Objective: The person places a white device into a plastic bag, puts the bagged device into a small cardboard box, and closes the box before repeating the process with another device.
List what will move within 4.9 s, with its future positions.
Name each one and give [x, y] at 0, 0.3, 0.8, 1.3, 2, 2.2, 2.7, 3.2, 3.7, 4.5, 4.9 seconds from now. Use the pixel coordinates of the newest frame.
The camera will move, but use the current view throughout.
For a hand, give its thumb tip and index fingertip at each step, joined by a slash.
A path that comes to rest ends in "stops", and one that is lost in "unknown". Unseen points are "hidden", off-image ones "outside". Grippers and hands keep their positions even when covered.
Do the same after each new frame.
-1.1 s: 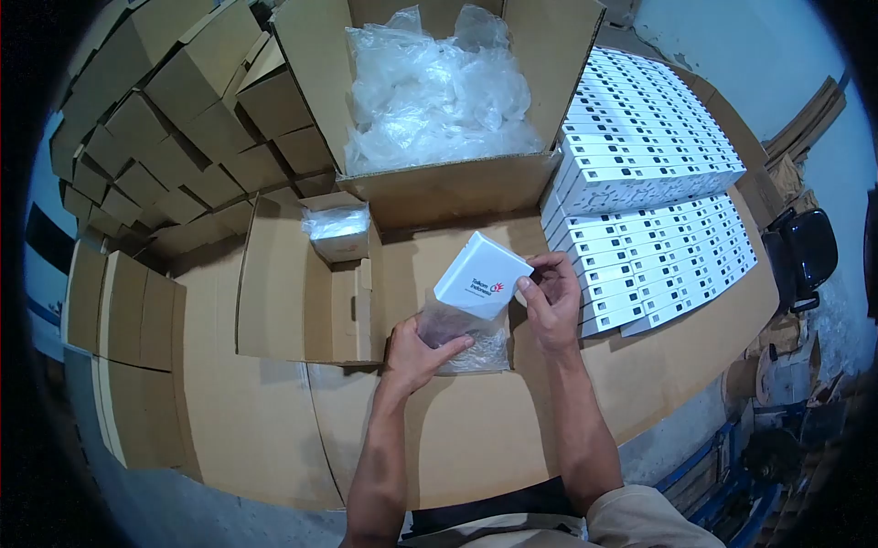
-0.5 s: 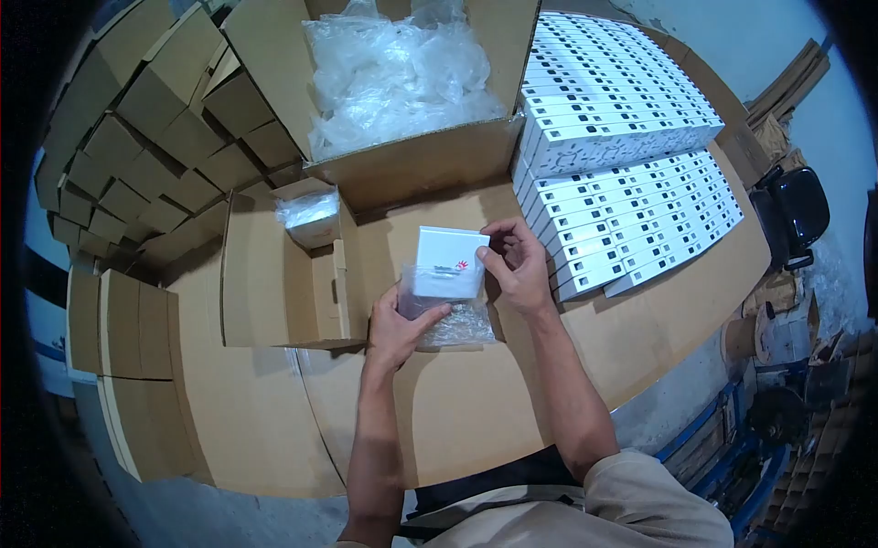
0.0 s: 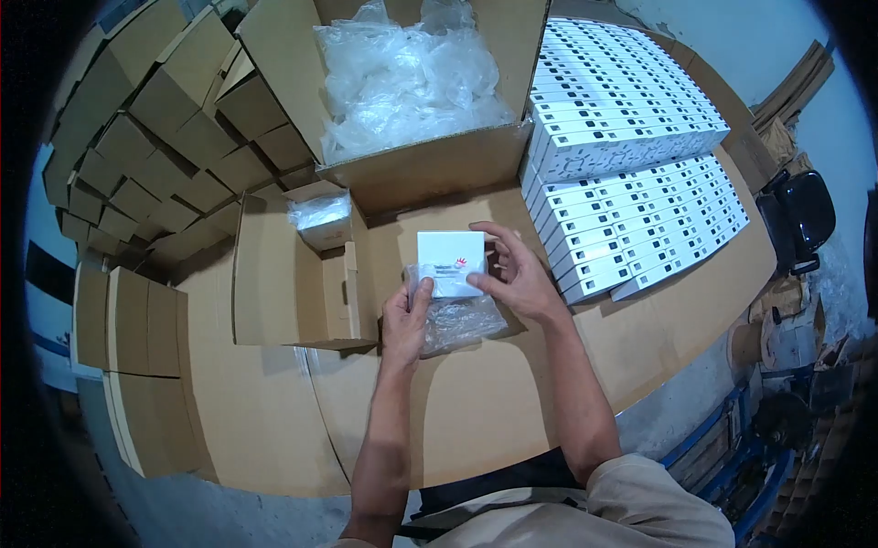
white square device with red logo: [450, 263] [447, 262] [452, 285] [454, 297] [454, 282] [454, 286] stops
clear plastic bag: [457, 314] [454, 310] [454, 300] [451, 293] [451, 279] [451, 284] [454, 285] [452, 283] [454, 285] stops
left hand: [426, 281]/[437, 281] [411, 276]/[431, 277] [405, 272]/[429, 263] [401, 272]/[429, 258] [441, 280]/[436, 264] [442, 284]/[438, 273] [435, 276]/[425, 284] [433, 268]/[421, 268] [434, 269]/[420, 263] [451, 288]/[449, 272] [449, 291]/[437, 275]
right hand: [470, 277]/[474, 228] [468, 293]/[470, 227] [473, 276]/[469, 254] [476, 275]/[472, 268] [470, 288]/[463, 255] [471, 284]/[464, 268] [476, 272]/[482, 275] [476, 295]/[464, 272] [473, 289]/[464, 266] [476, 286]/[470, 265] [479, 286]/[470, 261]

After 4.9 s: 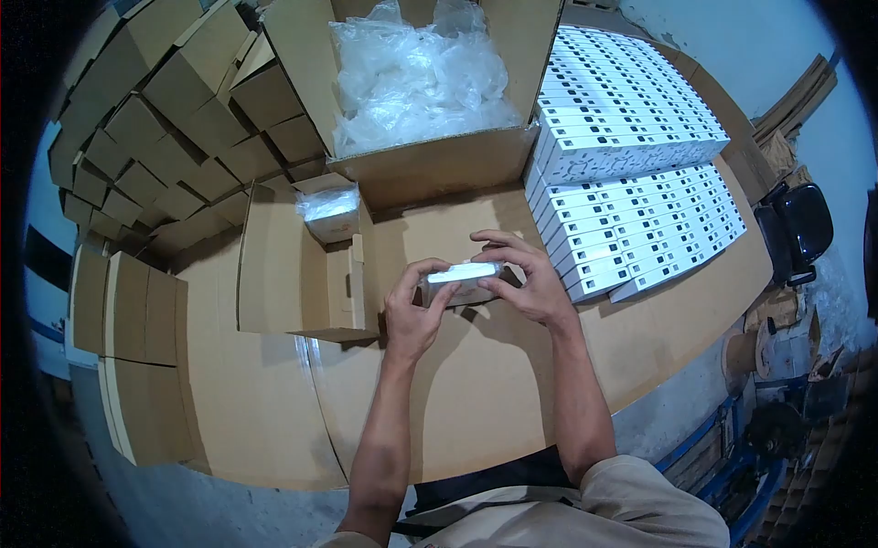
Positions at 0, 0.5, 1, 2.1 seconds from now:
white square device with red logo: [464, 282] [467, 278] [413, 217] [323, 221]
clear plastic bag: [462, 282] [463, 278] [409, 218] [319, 221]
left hand: [453, 286]/[442, 270] [455, 293]/[421, 254] [454, 373]/[432, 332] [451, 392]/[429, 351]
right hand: [483, 282]/[476, 257] [487, 279]/[484, 251] [449, 234]/[445, 207] [350, 223]/[332, 212]

